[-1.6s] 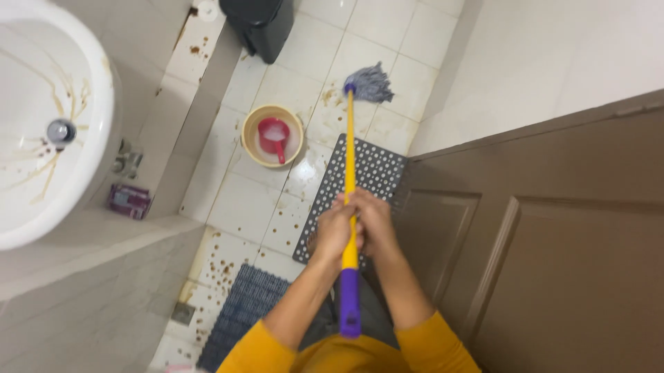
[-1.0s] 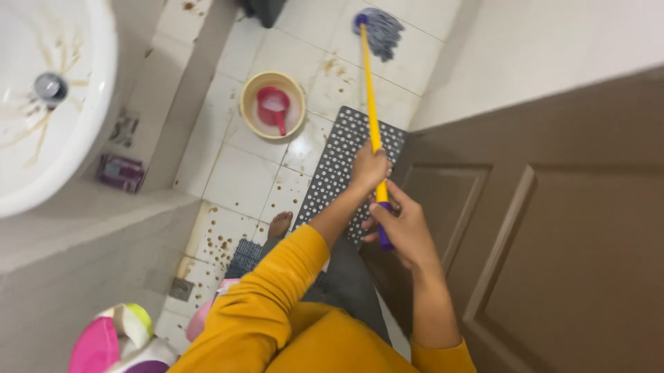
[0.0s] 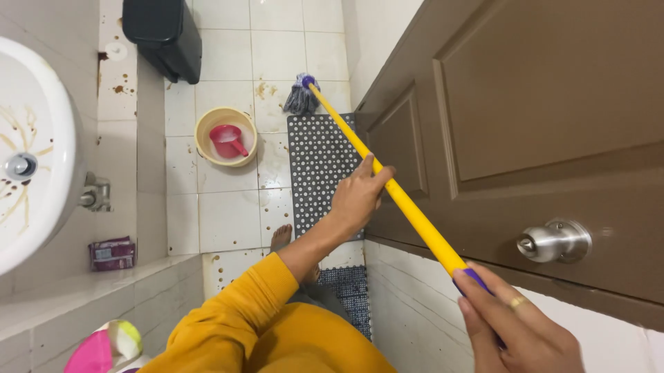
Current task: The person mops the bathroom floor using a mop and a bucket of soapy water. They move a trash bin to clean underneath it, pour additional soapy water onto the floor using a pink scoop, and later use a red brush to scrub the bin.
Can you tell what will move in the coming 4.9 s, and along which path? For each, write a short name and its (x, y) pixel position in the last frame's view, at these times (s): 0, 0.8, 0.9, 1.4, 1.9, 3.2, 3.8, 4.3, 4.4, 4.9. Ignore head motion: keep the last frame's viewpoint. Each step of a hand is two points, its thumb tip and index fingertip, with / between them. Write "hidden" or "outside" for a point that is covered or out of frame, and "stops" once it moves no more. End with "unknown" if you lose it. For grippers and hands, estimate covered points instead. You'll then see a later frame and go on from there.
yellow-handled string mop: (353, 139) (359, 117) (354, 121) (341, 130) (305, 75) (221, 55) (209, 63) (196, 50) (194, 53) (215, 143)
left hand: (379, 186)/(390, 171) (376, 181)/(375, 174) (372, 185)/(372, 177) (367, 195)/(366, 183) (327, 133)/(328, 123) (267, 131)/(269, 119) (267, 142)/(265, 131) (254, 108)/(251, 109) (256, 103)/(251, 108) (275, 191)/(275, 185)
right hand: (462, 303)/(461, 276) (405, 262)/(412, 247) (403, 269)/(410, 255) (398, 316)/(402, 300) (343, 173)/(349, 162) (247, 127)/(249, 118) (236, 144)/(247, 124) (229, 121)/(234, 117) (224, 124)/(231, 121) (252, 230)/(248, 214)

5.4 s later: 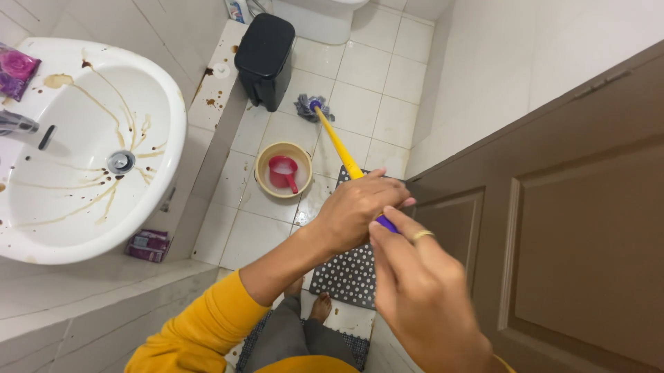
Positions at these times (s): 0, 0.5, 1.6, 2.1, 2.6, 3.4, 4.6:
yellow-handled string mop: (342, 152) (331, 149) (327, 119) (334, 122) (351, 128) (362, 112) (359, 106)
left hand: (400, 211)/(402, 200) (362, 185)/(357, 182) (343, 140)/(344, 140) (350, 162)/(356, 151) (356, 153)/(361, 157) (364, 150)/(370, 153) (364, 138)/(370, 138)
right hand: (373, 250)/(376, 227) (340, 202)/(343, 191) (329, 150)/(331, 150) (335, 164)/(337, 156) (349, 154)/(349, 149) (360, 139)/(357, 144) (359, 127)/(359, 129)

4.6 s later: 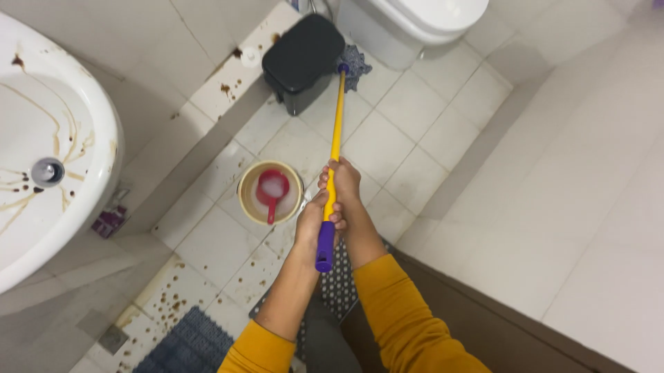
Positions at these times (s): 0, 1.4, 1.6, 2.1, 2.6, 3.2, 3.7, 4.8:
yellow-handled string mop: (336, 143) (336, 141) (332, 161) (320, 185) (338, 207) (338, 230) (285, 160) outside
left hand: (326, 191)/(333, 193) (332, 193)/(342, 188) (334, 231)/(339, 222) (317, 254)/(321, 246) (302, 276)/(314, 273) (304, 300)/(318, 278) (235, 156)/(286, 157) outside
right hand: (331, 162)/(331, 163) (343, 157)/(337, 166) (338, 183)/(333, 195) (321, 209)/(317, 214) (325, 231)/(326, 233) (331, 242)/(329, 247) (308, 162)/(297, 167) outside

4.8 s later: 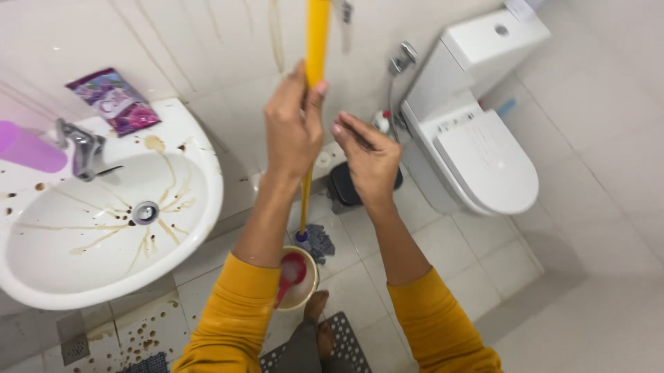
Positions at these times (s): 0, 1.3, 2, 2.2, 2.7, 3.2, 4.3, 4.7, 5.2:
yellow-handled string mop: (309, 155) (218, 237) stops
black lidded trash bin: (358, 184) (358, 184) (358, 184) (366, 182) (410, 203) (471, 272) (500, 285) (498, 325) (498, 325)
left hand: (320, 84)/(308, 62) (274, 122)/(270, 121) (345, 206)/(335, 206) (345, 202)/(326, 202) (384, 206)/(373, 196) (469, 239)/(471, 229) (490, 283)/(486, 267) (495, 285)/(489, 271) (409, 200)/(409, 198)
right hand: (335, 131)/(340, 115) (299, 93)/(299, 90) (398, 179)/(399, 178) (402, 178)/(411, 176) (439, 221)/(442, 222) (460, 315)/(457, 318) (478, 316)/(471, 319) (491, 305)/(484, 303) (454, 242)/(451, 239)

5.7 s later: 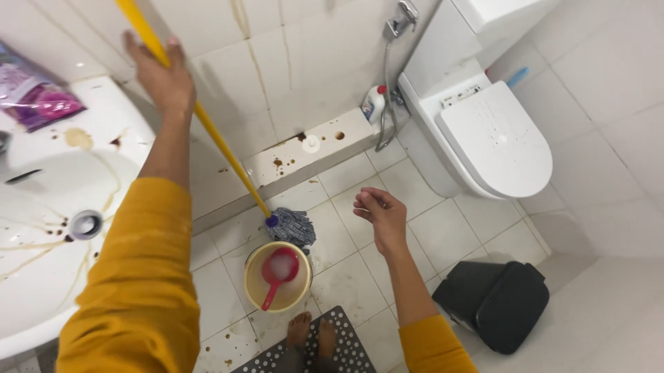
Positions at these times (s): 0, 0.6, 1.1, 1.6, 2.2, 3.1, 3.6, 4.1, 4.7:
yellow-handled string mop: (207, 124) (298, 165) (342, 268) (329, 286) (318, 270) (250, 153) (206, 109) (192, 119) (214, 217)
left hand: (171, 39)/(125, 30) (315, 160)/(316, 150) outside outside outside unknown
right hand: (365, 194)/(362, 191) (349, 231)/(345, 228) (357, 284)/(343, 279) (335, 288)/(325, 283) (315, 299)/(315, 292) (224, 175)/(215, 173) (289, 246)/(286, 241) (275, 243)/(275, 235) (250, 276)/(256, 262)

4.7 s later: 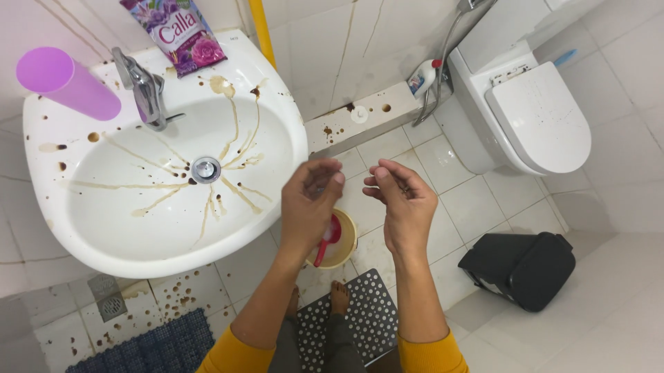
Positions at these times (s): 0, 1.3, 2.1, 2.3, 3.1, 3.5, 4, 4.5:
pink plastic scoop: (330, 230) (329, 246) (355, 222) (389, 192) (459, 119) (460, 86) (453, 78) (405, 83)
left hand: (340, 176)/(335, 166) (331, 264)/(329, 259) (344, 220)/(339, 216) (373, 199)/(368, 192) (433, 123)/(431, 122) (427, 97)/(429, 96) (428, 81)/(434, 74) (379, 88)/(381, 88)
right hand: (380, 172)/(381, 162) (332, 261)/(329, 267) (377, 247)/(372, 249) (403, 221)/(397, 224) (474, 144)/(472, 145) (483, 111)/(484, 115) (482, 84)/(487, 91) (444, 89)/(451, 88)

